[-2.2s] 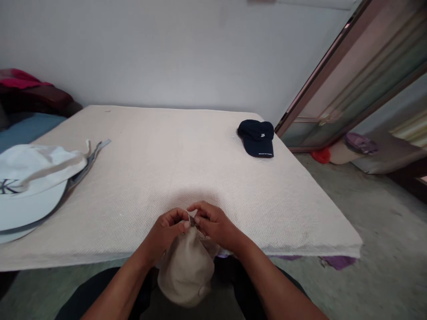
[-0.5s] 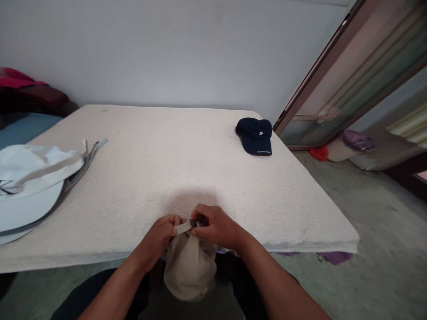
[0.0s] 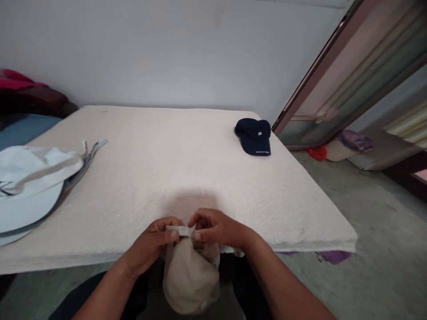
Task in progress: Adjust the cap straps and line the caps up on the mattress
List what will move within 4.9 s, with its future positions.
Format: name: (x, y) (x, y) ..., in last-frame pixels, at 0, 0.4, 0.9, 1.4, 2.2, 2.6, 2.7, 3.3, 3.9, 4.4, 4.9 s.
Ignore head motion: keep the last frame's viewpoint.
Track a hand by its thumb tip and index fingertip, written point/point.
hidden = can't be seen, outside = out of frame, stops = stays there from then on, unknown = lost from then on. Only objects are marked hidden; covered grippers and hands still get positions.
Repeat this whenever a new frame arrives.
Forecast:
beige baseball cap: (191, 274) (202, 273) (205, 275) (208, 276) (209, 275) (208, 276) (209, 276) (205, 276) (207, 252) (184, 227) (177, 212)
left hand: (179, 232)/(181, 235) (182, 233)/(178, 242) (190, 229)/(187, 243) (191, 231)/(189, 243) (192, 232)/(180, 238) (194, 235)/(185, 234) (193, 240)/(191, 231) (192, 232)/(191, 239) (180, 223)/(193, 220) (148, 179)/(166, 178) (134, 179)/(146, 166)
right hand: (195, 239)/(192, 231) (205, 218)/(208, 219) (195, 232)/(201, 232) (197, 241)/(195, 229) (198, 241)/(195, 233) (199, 243)/(194, 232) (200, 243)/(194, 232) (198, 238)/(193, 228) (228, 187)/(227, 192) (221, 193)/(206, 202) (229, 228)/(214, 207)

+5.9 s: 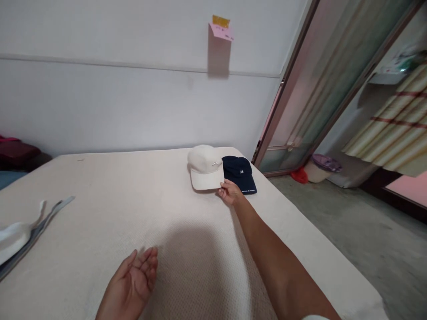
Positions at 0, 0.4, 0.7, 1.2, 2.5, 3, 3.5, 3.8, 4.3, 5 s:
beige baseball cap: (206, 167) (207, 175) stops
white CK logo cap: (12, 240) (12, 240) (12, 240) (12, 240) outside outside outside outside (177, 291) outside
left hand: (144, 256)/(149, 248) (148, 260)/(150, 254) (129, 261)/(131, 260) unknown
right hand: (220, 179)/(218, 178) (222, 183)/(221, 183) (223, 194)/(223, 198) (197, 239)/(198, 235) (196, 239)/(198, 235) (197, 239)/(197, 235) (196, 238)/(197, 234) (194, 240)/(194, 238) (224, 238)/(208, 236) outside

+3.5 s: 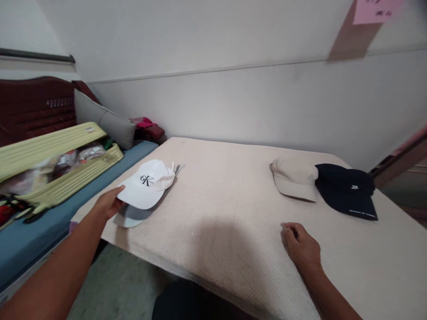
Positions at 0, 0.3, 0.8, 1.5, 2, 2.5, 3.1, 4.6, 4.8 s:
white CK logo cap: (147, 183) (170, 164) (289, 260) (308, 318) outside outside outside outside outside
left hand: (127, 188)/(126, 188) (149, 178)/(147, 172) (261, 273)/(261, 252) (256, 261)/(257, 263) (276, 271)/(281, 267) (281, 274)/(279, 276) (282, 280)/(279, 285) (287, 284)/(280, 288) (287, 289)/(282, 293)
right hand: (286, 229)/(284, 227) (286, 229)/(284, 227) (357, 238)/(330, 228) outside (332, 281)/(334, 295) (344, 286)/(342, 284) (313, 283)/(318, 299) (305, 301)/(304, 311) (308, 308)/(311, 317)

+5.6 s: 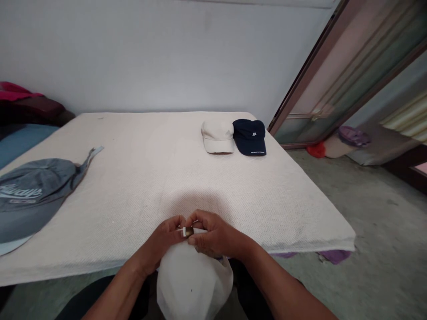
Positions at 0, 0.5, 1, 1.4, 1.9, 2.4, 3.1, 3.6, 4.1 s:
white CK logo cap: (193, 280) (193, 275) (193, 280) (193, 281) (195, 281) (196, 279) (197, 270) (166, 230) (169, 215)
left hand: (189, 230)/(184, 230) (183, 229)/(181, 226) (191, 240)/(185, 236) (193, 240)/(185, 237) (191, 238)/(186, 236) (193, 239)/(188, 245) (182, 226)/(181, 228) unknown
right hand: (191, 241)/(189, 230) (201, 228)/(206, 235) (196, 233)/(202, 240) (196, 236)/(203, 241) (195, 239)/(201, 242) (193, 243)/(201, 245) (195, 228)/(199, 236) (219, 212)/(209, 212) (213, 218)/(201, 206)

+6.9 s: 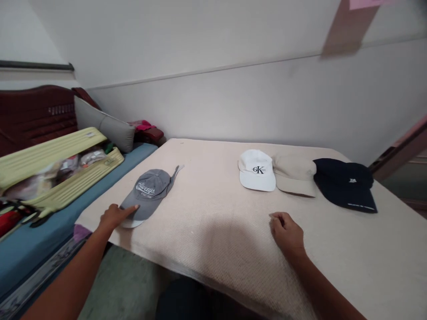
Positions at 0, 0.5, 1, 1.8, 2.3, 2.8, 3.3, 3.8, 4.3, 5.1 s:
gray cap with white lettering: (147, 193) hidden hidden (358, 284) hidden hidden hidden hidden outside outside
right hand: (275, 219)/(272, 217) (274, 219)/(271, 217) (273, 218)/(270, 217) (295, 235)/(281, 223) (323, 272)/(288, 255) (319, 277)/(297, 261) (311, 268)/(296, 271) (307, 282)/(296, 278) (280, 277)/(277, 280) (290, 261)/(282, 271)

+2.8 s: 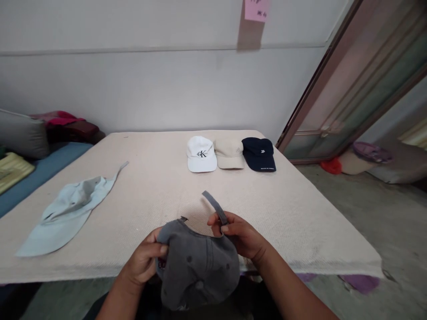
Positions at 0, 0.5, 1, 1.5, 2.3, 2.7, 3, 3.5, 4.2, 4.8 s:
gray cap with white lettering: (199, 265) (194, 274) (193, 283) (202, 282) (204, 278) (201, 277) (202, 276) (202, 275) (201, 280) (201, 284)
left hand: (169, 246)/(177, 232) (176, 239)/(181, 234) (181, 237)/(183, 236) (198, 243)/(198, 242) (198, 236)/(199, 239) (195, 236)/(197, 237) (195, 235)/(196, 237) (196, 236)/(197, 235) (197, 239)/(199, 241) (201, 246)/(195, 247)
right hand: (223, 227)/(211, 222) (218, 223)/(209, 229) (216, 234)/(209, 234) (199, 239)/(201, 242) (208, 223)/(205, 234) (206, 234)/(205, 241) (207, 234)/(203, 240) (205, 238)/(204, 245) (205, 242)/(208, 248) (205, 248)/(206, 254)

